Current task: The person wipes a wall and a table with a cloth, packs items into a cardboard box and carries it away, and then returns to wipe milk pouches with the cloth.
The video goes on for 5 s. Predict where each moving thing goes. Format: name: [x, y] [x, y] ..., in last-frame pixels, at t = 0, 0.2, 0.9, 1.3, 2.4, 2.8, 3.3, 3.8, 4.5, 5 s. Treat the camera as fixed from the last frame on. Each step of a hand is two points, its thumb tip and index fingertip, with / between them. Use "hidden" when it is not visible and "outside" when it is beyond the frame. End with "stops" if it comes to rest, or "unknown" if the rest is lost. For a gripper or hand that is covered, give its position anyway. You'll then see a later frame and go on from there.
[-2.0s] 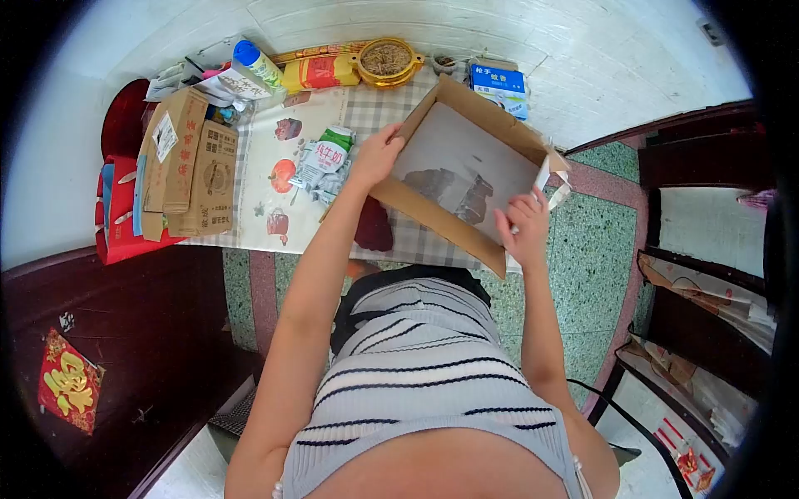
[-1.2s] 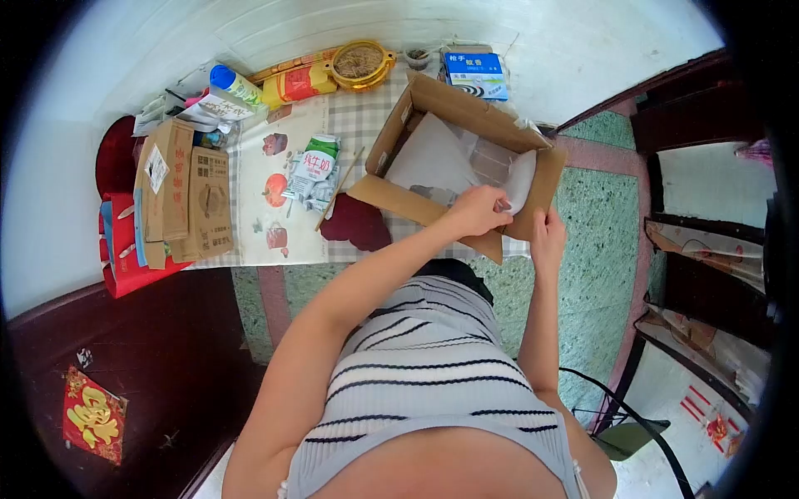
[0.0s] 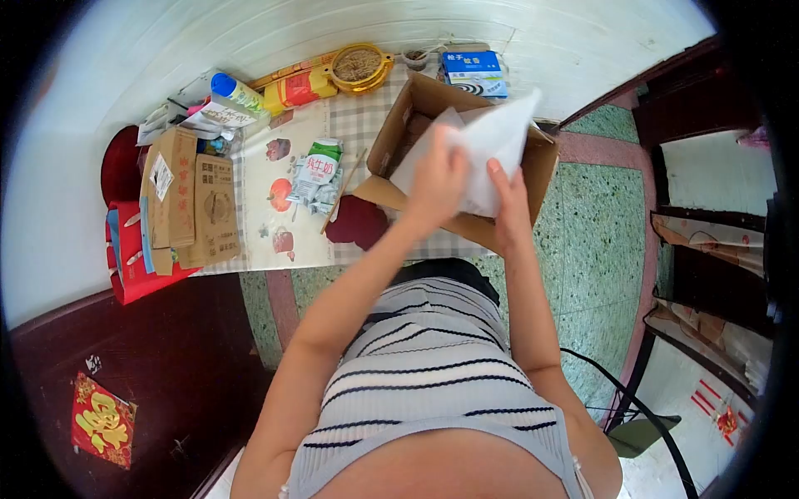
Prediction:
open brown cardboard box: [449, 156] [449, 156] [455, 169] [452, 170] [497, 133] [507, 110] [501, 99] [446, 129] [390, 166] [398, 158]
white foam sheet: [492, 147] [520, 150] [464, 160] [460, 140] [456, 147] [509, 117] [503, 123] [402, 177] stops
left hand: [457, 152]/[451, 139] [489, 211]/[490, 193] [438, 245]/[436, 202] [433, 247]/[438, 201] [467, 205]/[470, 192] [470, 162]/[488, 139] [472, 136]/[484, 103] [426, 170]/[431, 175] [371, 211]/[375, 210] [375, 205]/[369, 202]
right hand: [494, 165]/[499, 156] [521, 175]/[547, 154] [426, 181]/[449, 149] [494, 157]/[480, 149] [493, 170]/[502, 149] [523, 140]/[526, 120] [502, 171]/[507, 142] [459, 205]/[453, 185] [494, 88]/[517, 75] [482, 97]/[517, 86]

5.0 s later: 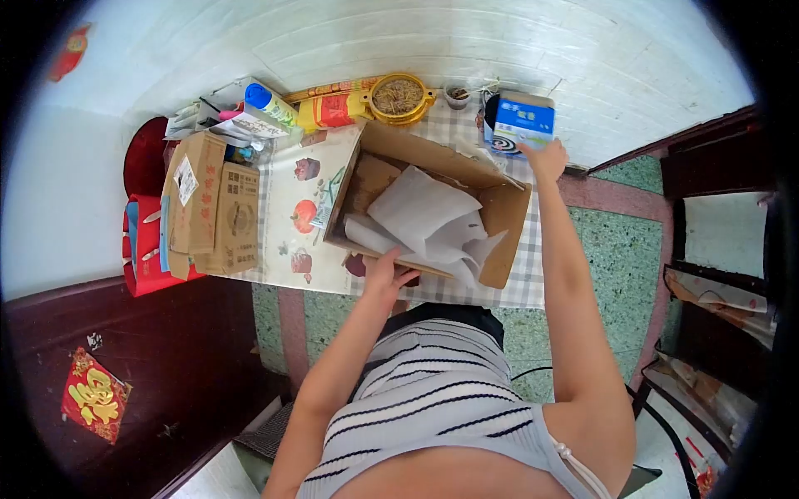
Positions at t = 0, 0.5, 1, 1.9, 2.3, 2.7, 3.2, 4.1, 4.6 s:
open brown cardboard box: [427, 206] [447, 196] [484, 210] [516, 244] [656, 261] [721, 266] [738, 204] [691, 58] outside
blue mosquito coil box: [522, 125] [473, 205] [470, 219] [530, 247] [530, 247] [530, 247] [530, 247] hidden hidden
left hand: [398, 248]/[392, 242] [427, 235]/[403, 231] [446, 242]/[417, 231] [481, 296]/[472, 282] [603, 266]/[589, 255] [680, 247]/[672, 239] [697, 191]/[692, 190] [675, 67]/[671, 69] [630, 3]/[628, 4]
right hand: [518, 147]/[554, 139] [509, 206]/[521, 178] [487, 252]/[484, 231] [616, 327]/[610, 302] [661, 297]/[657, 285] [712, 288]/[710, 277] [722, 213]/[719, 209] [688, 68]/[683, 67] outside/[637, 1]

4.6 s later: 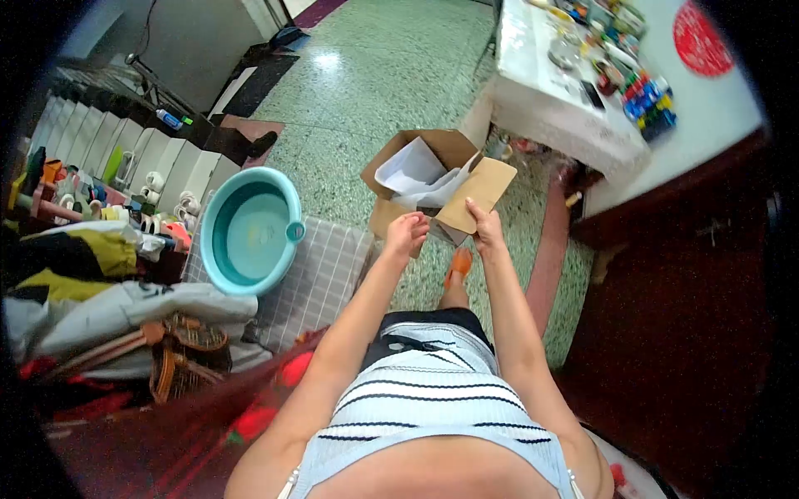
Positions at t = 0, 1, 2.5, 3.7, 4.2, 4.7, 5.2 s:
open brown cardboard box: [437, 185] [377, 29] [310, 7] [302, 14] [302, 14] hidden hidden
left hand: [416, 217]/[421, 214] [322, 34]/[326, 34] [276, 8]/[279, 9] outside [262, 3]/[263, 4] [272, 35]/[271, 41] [313, 67]/[312, 78]
right hand: [468, 197]/[467, 193] [387, 16]/[385, 20] outside [310, 12]/[312, 14] [272, 14]/[272, 18] [258, 39]/[261, 45] [272, 75]/[279, 82]

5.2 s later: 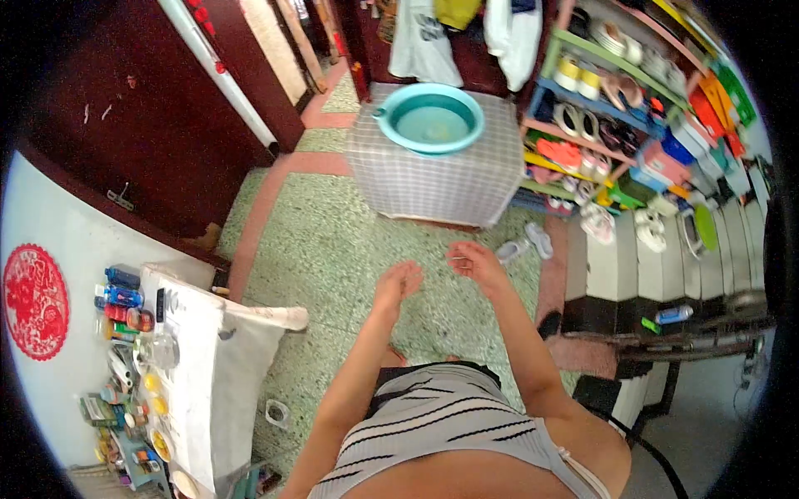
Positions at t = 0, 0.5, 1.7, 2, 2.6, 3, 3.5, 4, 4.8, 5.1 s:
wooden chopstick: hidden hidden hidden hidden [559, 51] [559, 51] [559, 51] [565, 63] [484, 10] [422, 6]
left hand: [406, 266]/[412, 263] [311, 150]/[320, 152] [341, 35]/[346, 38] [364, 19]/[369, 23] [415, 5]/[417, 10] [454, 8]/[456, 14] [504, 18]/[504, 22] [532, 30]/[532, 34] [493, 9]/[491, 13] outside/[428, 3]
right hand: [463, 246]/[454, 246] [324, 150]/[321, 154] [338, 34]/[339, 36] [372, 26]/[373, 29] [412, 9]/[416, 12] [446, 22]/[448, 26] [535, 37]/[541, 41] [561, 58]/[565, 62] [467, 1]/[469, 2] [401, 1]/[403, 2]

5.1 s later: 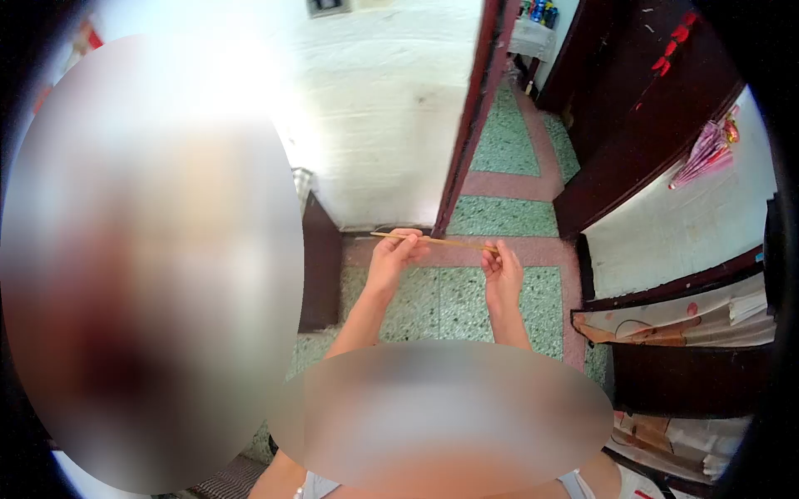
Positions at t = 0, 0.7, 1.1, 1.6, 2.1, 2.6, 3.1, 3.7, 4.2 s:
wooden chopstick: [437, 242] [572, 114] [570, 69] [504, 17] outside outside outside outside outside
left hand: [411, 233]/[421, 234] [542, 103]/[548, 113] [540, 63]/[544, 69] [477, 19]/[478, 20] outside outside outside outside outside
right hand: [503, 244]/[497, 248] [602, 147]/[598, 149] [593, 98]/[590, 98] [520, 41]/[516, 42] [487, 15]/[485, 17] outside outside outside outside

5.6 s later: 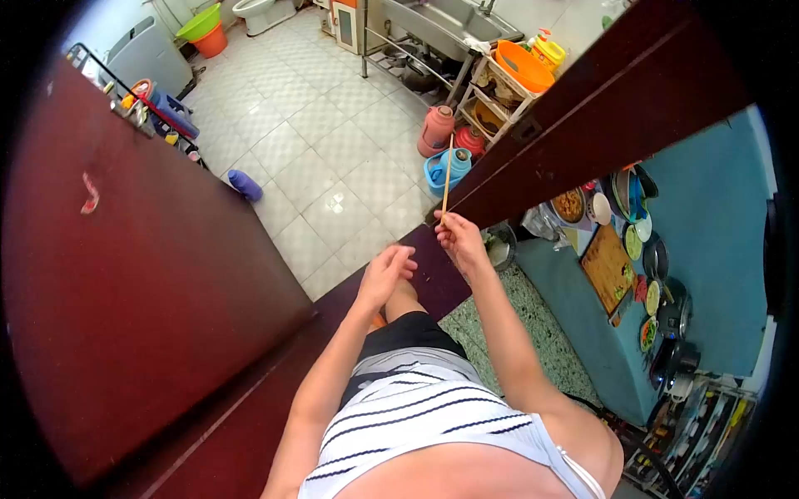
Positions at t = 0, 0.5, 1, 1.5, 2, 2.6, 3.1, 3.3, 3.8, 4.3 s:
wooden chopstick: [447, 182] [464, 63] [467, 52] [469, 56] hidden hidden hidden hidden hidden hidden
left hand: [404, 248]/[413, 252] [381, 148]/[387, 158] [385, 121]/[390, 132] [383, 112]/[388, 122] [360, 187]/[368, 194] [386, 291]/[385, 286] [431, 408]/[421, 402] [438, 460]/[430, 454] outside outside
right hand: [445, 216]/[436, 215] [461, 113]/[459, 114] [494, 104]/[493, 105] [425, 156]/[425, 158] [361, 219]/[358, 215] [398, 299]/[389, 297] [430, 406]/[424, 405] [438, 457]/[433, 455] outside outside

